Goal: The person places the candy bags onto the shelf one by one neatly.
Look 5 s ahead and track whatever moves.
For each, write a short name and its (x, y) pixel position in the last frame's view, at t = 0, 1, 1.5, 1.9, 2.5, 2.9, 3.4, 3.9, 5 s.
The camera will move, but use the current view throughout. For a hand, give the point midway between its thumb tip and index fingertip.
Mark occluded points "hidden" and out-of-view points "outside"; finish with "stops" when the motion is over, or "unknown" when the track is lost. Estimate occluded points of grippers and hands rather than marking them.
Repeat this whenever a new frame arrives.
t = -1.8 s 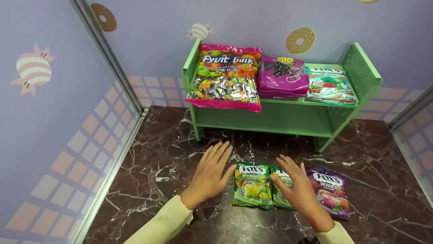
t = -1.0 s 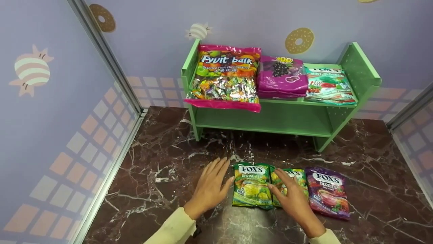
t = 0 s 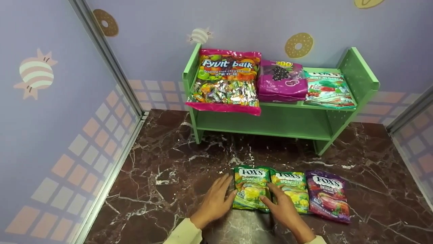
green Fox's Spring Tea candy bags: (252, 188) (249, 187) (247, 187) (248, 187) (247, 189) (247, 190) (247, 187) (250, 182) (254, 166)
left hand: (232, 180) (236, 187) (231, 188) (230, 188) (230, 189) (231, 189) (231, 187) (233, 184) (237, 170)
right hand: (260, 185) (254, 188) (256, 187) (260, 188) (258, 190) (259, 191) (259, 189) (261, 184) (267, 170)

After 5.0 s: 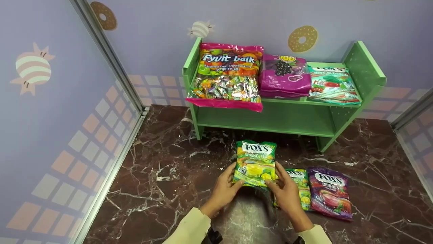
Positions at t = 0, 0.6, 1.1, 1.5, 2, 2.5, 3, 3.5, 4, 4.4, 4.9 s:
green Fox's Spring Tea candy bags: (255, 163) (257, 154) (259, 147) (260, 143) (262, 140) (262, 136) (262, 133) (262, 130) (262, 127) (262, 123) (262, 120)
left hand: (238, 167) (239, 157) (242, 150) (244, 146) (245, 142) (245, 139) (246, 137) (247, 134) (248, 132) (246, 128) (247, 124)
right hand: (269, 167) (271, 158) (272, 151) (273, 146) (273, 143) (271, 142) (271, 139) (271, 135) (271, 132) (270, 128) (270, 124)

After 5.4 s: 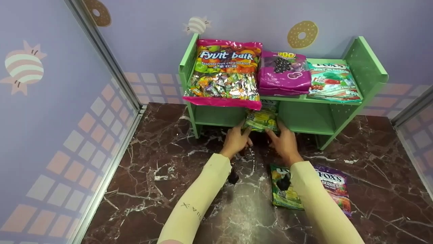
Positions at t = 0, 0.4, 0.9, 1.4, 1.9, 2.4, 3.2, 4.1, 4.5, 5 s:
left hand: (246, 119) (246, 117) (246, 117) (245, 117) (244, 121) (248, 129) (256, 155) (266, 177) (269, 186) (270, 187)
right hand: (269, 119) (269, 117) (270, 115) (272, 116) (282, 123) (288, 131) (293, 152) (299, 181) (298, 189) (296, 191)

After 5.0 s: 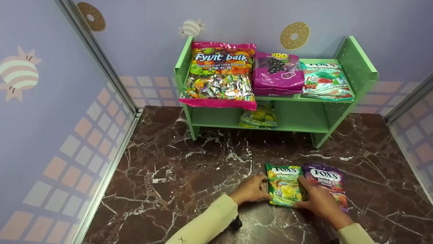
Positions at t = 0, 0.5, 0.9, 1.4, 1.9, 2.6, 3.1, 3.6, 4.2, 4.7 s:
green Fox's Spring Tea candy bags: (284, 185) (279, 185) (271, 183) (267, 182) (268, 182) (268, 182) (269, 181) (268, 180) (271, 175) (276, 168)
left hand: (268, 186) (263, 183) (256, 181) (250, 179) (252, 181) (253, 181) (256, 187) (257, 183) (259, 177) (261, 171)
right hand: (293, 189) (287, 187) (278, 184) (276, 183) (278, 182) (276, 183) (275, 186) (275, 184) (278, 179) (282, 174)

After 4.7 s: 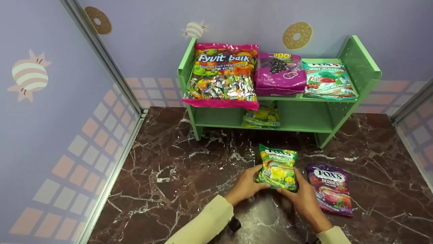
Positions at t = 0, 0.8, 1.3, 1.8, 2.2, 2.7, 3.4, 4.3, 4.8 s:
green Fox's Spring Tea candy bags: (278, 167) (285, 159) (291, 155) (297, 151) (299, 148) (301, 143) (301, 139) (303, 133) (303, 131)
left hand: (264, 171) (272, 162) (278, 158) (283, 154) (286, 150) (286, 145) (286, 140) (287, 134) (286, 133)
right hand: (285, 174) (293, 166) (298, 162) (303, 158) (306, 154) (307, 148) (309, 143) (312, 136) (312, 134)

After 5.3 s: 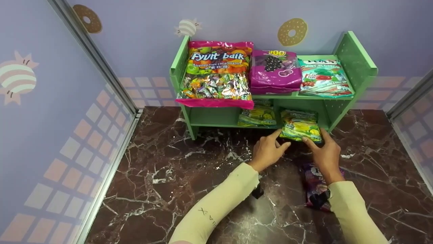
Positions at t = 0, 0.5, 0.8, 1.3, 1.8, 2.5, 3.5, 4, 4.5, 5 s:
green Fox's Spring Tea candy bags: (300, 126) (302, 123) (302, 120) (301, 117) stops
left hand: (284, 132) (287, 132) (286, 131) (286, 129) (287, 129) (282, 126) (247, 122) (250, 124) (248, 121) (263, 133)
right hand: (311, 129) (312, 125) (311, 123) (310, 120) (309, 117) (307, 117) (269, 124) (272, 124) (276, 126) (289, 138)

